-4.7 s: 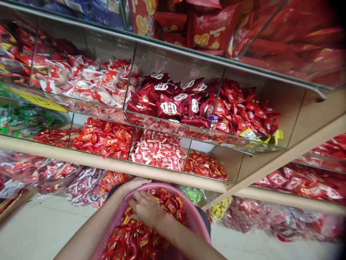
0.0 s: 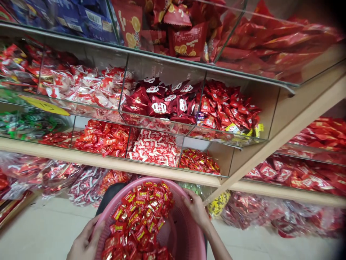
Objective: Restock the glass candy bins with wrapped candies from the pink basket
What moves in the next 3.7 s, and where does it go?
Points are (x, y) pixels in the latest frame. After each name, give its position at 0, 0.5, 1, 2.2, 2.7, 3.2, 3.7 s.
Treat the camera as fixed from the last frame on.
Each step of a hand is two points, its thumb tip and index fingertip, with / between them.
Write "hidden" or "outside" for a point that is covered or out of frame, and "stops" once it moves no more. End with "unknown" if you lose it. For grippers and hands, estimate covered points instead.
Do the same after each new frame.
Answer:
pink plastic basket: (149, 231) (148, 233) (144, 235) (141, 251) (133, 255) (135, 236) (140, 213)
right hand: (183, 196)/(180, 188) (175, 189)/(172, 183) (172, 188)/(168, 183) (187, 226)/(186, 209) (172, 205)/(166, 193) (165, 197)/(159, 190) (162, 194)/(159, 189)

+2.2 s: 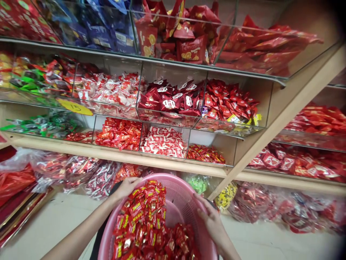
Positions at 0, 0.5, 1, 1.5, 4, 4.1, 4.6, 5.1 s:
pink plastic basket: (158, 228) (151, 232) (151, 216) (153, 199) (147, 209) (148, 209) (148, 201) (151, 200)
handful of red-and-white wrapped candies: hidden hidden hidden hidden (154, 194) (154, 194) (144, 187) (144, 187)
left hand: (143, 179)/(142, 187) (120, 197)/(119, 204) (142, 173)/(141, 182) (143, 175)/(145, 181) stops
right hand: (197, 207)/(195, 194) (183, 191)/(176, 181) (175, 185)/(170, 178) (173, 182)/(169, 179) (160, 193)/(155, 188) (160, 194)/(155, 189) (154, 169)/(150, 167) (152, 139)/(162, 137)

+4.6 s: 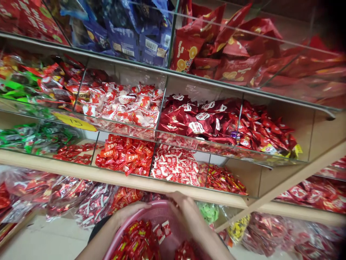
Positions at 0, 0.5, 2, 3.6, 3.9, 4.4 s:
pink plastic basket: (159, 244) (163, 241) (163, 248) (163, 251) (161, 248) (163, 239)
handful of red-and-white wrapped candies: hidden hidden (180, 160) (170, 237) stops
right hand: (171, 203)/(164, 198) (166, 160)/(176, 158) (174, 162)/(179, 163) (167, 241)/(168, 243) (168, 209)/(170, 212) (173, 168)/(172, 164)

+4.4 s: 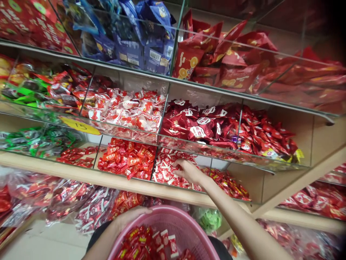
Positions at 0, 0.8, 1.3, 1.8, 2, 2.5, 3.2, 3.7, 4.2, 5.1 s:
pink plastic basket: (164, 247) (164, 248) outside outside outside outside (165, 259) outside outside outside
handful of red-and-white wrapped candies: hidden (175, 156) (176, 207) (169, 249) (171, 253) (171, 253) hidden hidden hidden hidden
handful of red-and-white wrapped candies: hidden hidden hidden hidden hidden hidden hidden hidden (183, 173) (186, 192)
right hand: (175, 172)/(173, 168) (172, 159)/(174, 155) (177, 213)/(172, 202) (169, 255)/(168, 240) (177, 245)/(175, 230) (171, 221)/(172, 217) (177, 177)/(170, 171) (178, 176)/(175, 169) (179, 177)/(177, 173) (186, 192)/(184, 191)

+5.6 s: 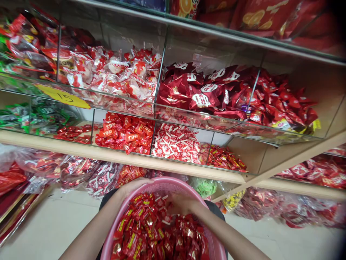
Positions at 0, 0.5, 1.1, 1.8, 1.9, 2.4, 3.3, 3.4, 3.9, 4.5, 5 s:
pink plastic basket: (161, 232) (162, 232) (161, 229) (163, 220) (163, 220) (163, 218) (164, 220) (164, 220) (163, 221) (164, 223) (166, 224)
left hand: (153, 182)/(157, 185) (152, 182)/(157, 184) (153, 182)/(157, 185) (152, 182)/(156, 186) (152, 182)/(156, 186) (152, 182)/(156, 185) (152, 182)/(156, 184) (152, 182)/(156, 184) (153, 182)/(157, 185) (155, 181)/(156, 181) (190, 165)/(187, 160)
right hand: (170, 213)/(168, 213) (170, 208)/(168, 205) (172, 209)/(173, 214) (181, 162)/(180, 164) (183, 151)/(182, 149) (180, 152)/(179, 146) (182, 151)/(179, 145) (182, 151)/(179, 144) (182, 152)/(178, 144) (184, 147)/(182, 138) (185, 148)/(183, 138)

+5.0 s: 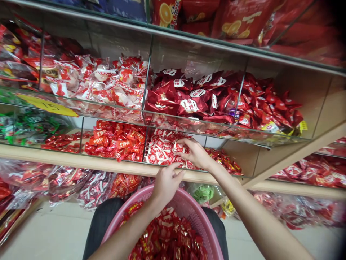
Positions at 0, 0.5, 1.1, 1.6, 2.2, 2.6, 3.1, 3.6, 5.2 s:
left hand: (184, 172)/(182, 166) (184, 167)/(187, 171) (189, 163)/(190, 166) (187, 165)/(187, 170) (185, 174)/(185, 177) (183, 179)/(182, 184) (180, 180)/(178, 186) (184, 191)/(185, 196) (135, 183)/(135, 182)
right hand: (179, 153)/(177, 143) (179, 152)/(177, 142) (177, 151)/(176, 141) (176, 151)/(176, 140) (176, 151)/(174, 141) (175, 147)/(174, 141) (172, 148)/(171, 139) (188, 184)/(183, 184) unknown

